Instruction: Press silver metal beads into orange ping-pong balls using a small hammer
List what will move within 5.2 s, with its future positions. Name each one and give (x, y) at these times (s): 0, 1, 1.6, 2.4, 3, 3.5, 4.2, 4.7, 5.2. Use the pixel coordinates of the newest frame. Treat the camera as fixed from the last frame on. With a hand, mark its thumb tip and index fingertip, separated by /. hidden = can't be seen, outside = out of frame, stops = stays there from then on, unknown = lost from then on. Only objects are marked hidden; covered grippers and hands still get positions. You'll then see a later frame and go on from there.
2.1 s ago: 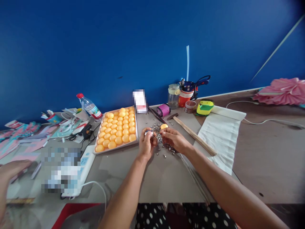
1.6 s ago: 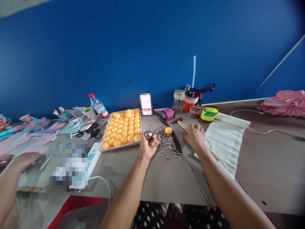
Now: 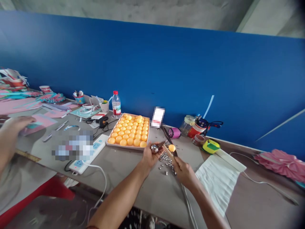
silver bead-studded ball: (154, 148) (156, 143) (154, 141) (154, 143) (154, 143) (158, 143) (155, 144) (158, 145) (158, 142)
small wooden-handled hammer: (173, 160) (169, 151) (174, 150) (179, 150) (178, 150) (182, 149) (176, 151) (182, 150) (181, 150)
left hand: (152, 142)/(158, 143) (151, 137)/(156, 145) (148, 136)/(157, 142) (151, 137)/(159, 142) (151, 137)/(158, 143) (156, 140)/(160, 139) (150, 137)/(157, 145) (155, 138)/(159, 143) (158, 141)/(158, 137)
right hand: (174, 161)/(175, 166) (168, 152)/(166, 152) (173, 152)/(174, 158) (179, 152)/(180, 159) (178, 152)/(179, 158) (180, 150)/(180, 154) (176, 152)/(178, 158) (180, 149)/(181, 155) (180, 149)/(180, 155)

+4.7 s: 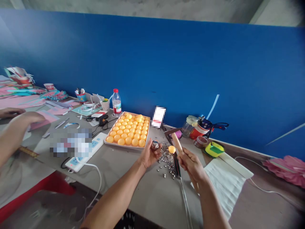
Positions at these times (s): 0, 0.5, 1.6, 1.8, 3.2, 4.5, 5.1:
small wooden-handled hammer: (181, 153) (180, 152) (175, 153) (177, 151) (176, 154) (178, 154) (174, 155)
left hand: (152, 138)/(157, 144) (156, 142)/(156, 137) (153, 139)/(156, 141) (149, 137)/(156, 141) (151, 138)/(155, 142) (151, 138)/(157, 145) (153, 139)/(157, 140)

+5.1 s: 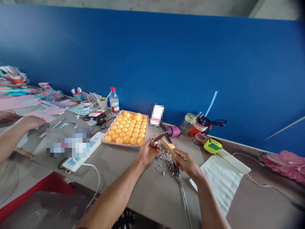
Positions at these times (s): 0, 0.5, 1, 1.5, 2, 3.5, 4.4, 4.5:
small wooden-handled hammer: (173, 153) (175, 152) (176, 151) (173, 152) (177, 151) (176, 150) (181, 149) (183, 149)
right hand: (173, 153)/(175, 159) (174, 152)/(176, 159) (175, 153)/(174, 157) (174, 154)/(176, 160) (175, 152)/(176, 158) (174, 152)/(176, 159) (179, 149)/(178, 145) (181, 149)/(180, 147)

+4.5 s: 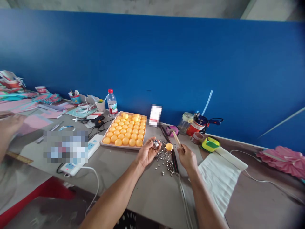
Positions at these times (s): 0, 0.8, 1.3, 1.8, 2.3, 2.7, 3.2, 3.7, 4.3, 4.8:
small wooden-handled hammer: (182, 148) (179, 153) (180, 157) (181, 157) (180, 152) (180, 154) (186, 160) stops
right hand: (179, 148)/(179, 146) (177, 150)/(177, 147) (175, 149)/(173, 146) (175, 148)/(173, 147) (176, 149)/(174, 148) (174, 149)/(172, 147) (176, 148)/(172, 147) (174, 149)/(172, 145) (171, 151)/(171, 143) (171, 151)/(169, 142)

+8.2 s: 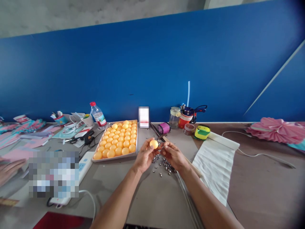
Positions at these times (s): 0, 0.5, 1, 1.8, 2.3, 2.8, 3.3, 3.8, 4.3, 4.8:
right hand: (165, 146)/(166, 146) (166, 146)/(166, 147) (164, 148)/(164, 148) (162, 148)/(162, 149) (162, 148)/(162, 149) (162, 148)/(162, 149) (161, 148)/(162, 149) (160, 148)/(161, 149) (160, 148)/(161, 150) (161, 147)/(163, 149)

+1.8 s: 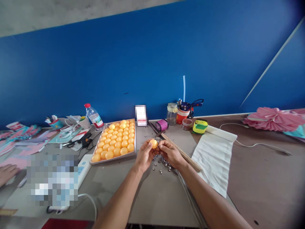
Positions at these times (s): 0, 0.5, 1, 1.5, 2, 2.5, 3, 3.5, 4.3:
right hand: (160, 146)/(161, 146) (160, 145)/(161, 146) (160, 146)/(160, 146) (159, 146)/(160, 147) (159, 146)/(160, 147) (158, 145)/(159, 147) (160, 145)/(162, 147) (164, 149)/(163, 148) (161, 150)/(161, 153)

